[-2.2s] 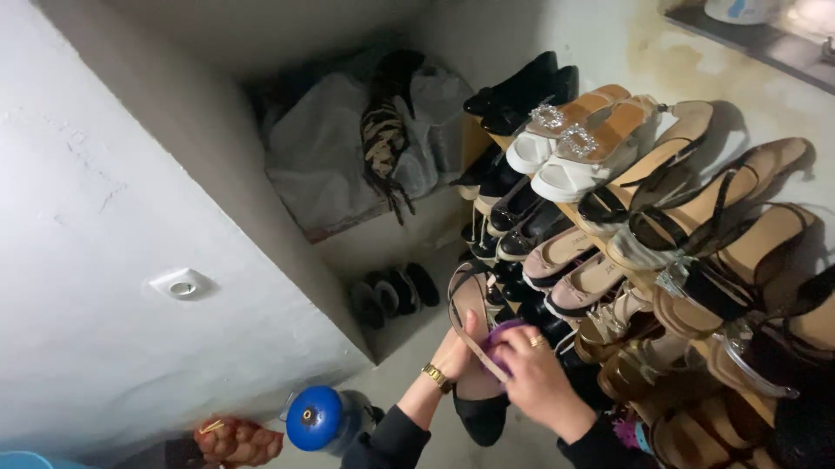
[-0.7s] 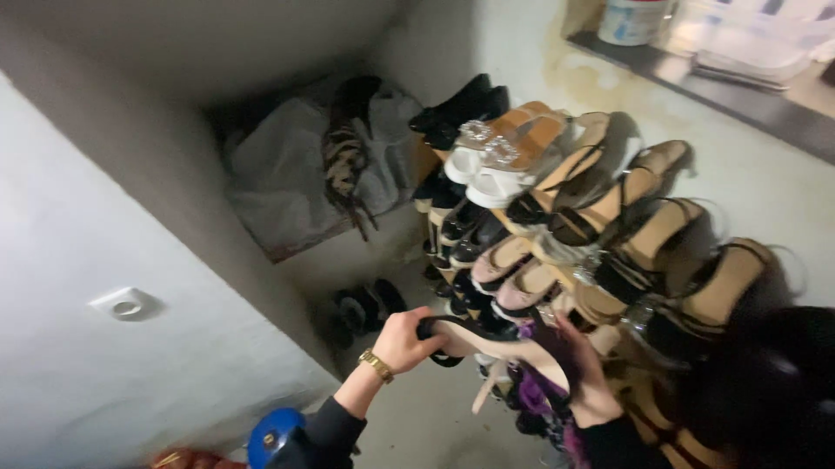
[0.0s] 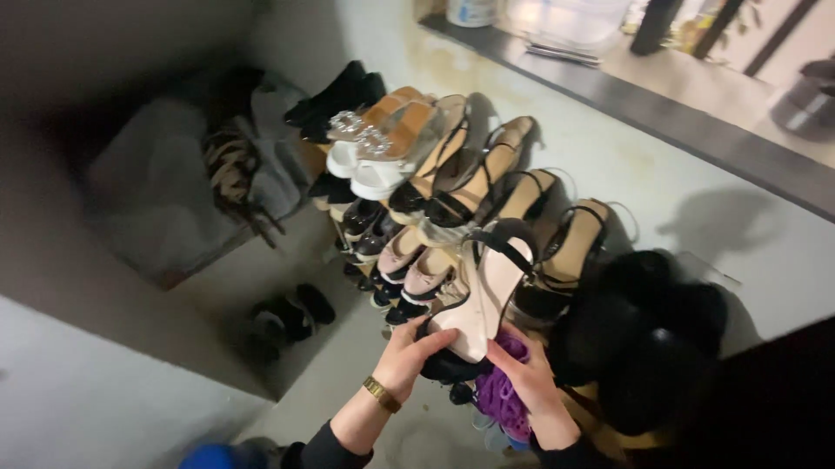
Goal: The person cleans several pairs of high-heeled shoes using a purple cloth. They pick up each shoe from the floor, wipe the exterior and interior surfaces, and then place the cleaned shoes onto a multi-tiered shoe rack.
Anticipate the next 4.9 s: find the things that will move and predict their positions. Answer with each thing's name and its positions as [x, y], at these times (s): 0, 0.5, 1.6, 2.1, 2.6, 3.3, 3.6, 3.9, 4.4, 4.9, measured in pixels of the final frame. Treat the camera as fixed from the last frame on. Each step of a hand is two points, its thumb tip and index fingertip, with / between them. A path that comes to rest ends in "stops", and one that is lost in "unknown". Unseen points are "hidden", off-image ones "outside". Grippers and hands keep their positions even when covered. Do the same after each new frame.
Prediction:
black ankle-strap heeled sandal: [479, 306] [625, 332] [686, 310] [683, 300] [652, 277] [652, 277] [652, 277] [652, 277] hidden hidden
purple cloth: [502, 391] [634, 415] [717, 399] [728, 380] [750, 361] [684, 379] [592, 401] [457, 419] [292, 467] [324, 453]
left hand: [450, 333]/[455, 328] [583, 370]/[582, 343] [673, 364]/[677, 370] [660, 346]/[661, 354] [655, 329]/[661, 348] [580, 353]/[582, 363] [488, 357]/[499, 366] [395, 383]/[408, 385] [281, 458]/[292, 459] [291, 467]/outside
right hand: [486, 346]/[479, 329] [631, 369]/[627, 356] [703, 342]/[690, 336] [718, 324]/[718, 327] [757, 320]/[755, 315] [681, 338]/[673, 333] [583, 375]/[583, 357] [442, 391]/[442, 376] [278, 446]/[283, 437] [317, 441]/[321, 434]

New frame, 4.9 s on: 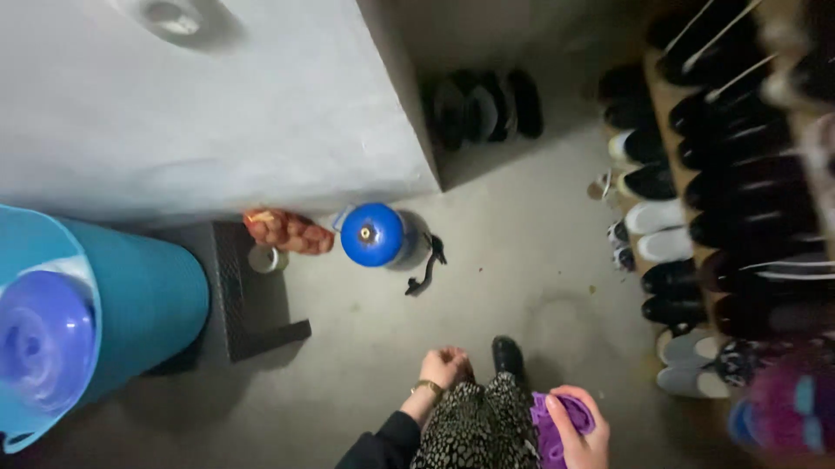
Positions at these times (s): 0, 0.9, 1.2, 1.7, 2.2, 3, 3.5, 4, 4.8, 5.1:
black ankle-strap heeled sandal: [428, 266] [430, 269] [439, 284] [486, 321] [498, 338] [603, 375] [680, 368] [652, 342] [655, 337] [639, 321]
purple cloth: [558, 427] [504, 386] [503, 391] [543, 400] [626, 394] [738, 399] outside outside outside outside
left hand: [464, 358]/[459, 357] [421, 305]/[414, 288] [434, 307]/[433, 305] [486, 338]/[481, 342] [521, 321]/[549, 323] [696, 416]/[700, 367] [800, 461]/[809, 461] [718, 387]/[726, 401] [732, 385]/[738, 396] [704, 353]/[713, 370]
right hand: [552, 405]/[557, 397] [501, 376]/[502, 379] [499, 378]/[501, 381] [537, 379]/[538, 380] [640, 364]/[640, 356] [769, 363]/[749, 345] outside outside outside outside

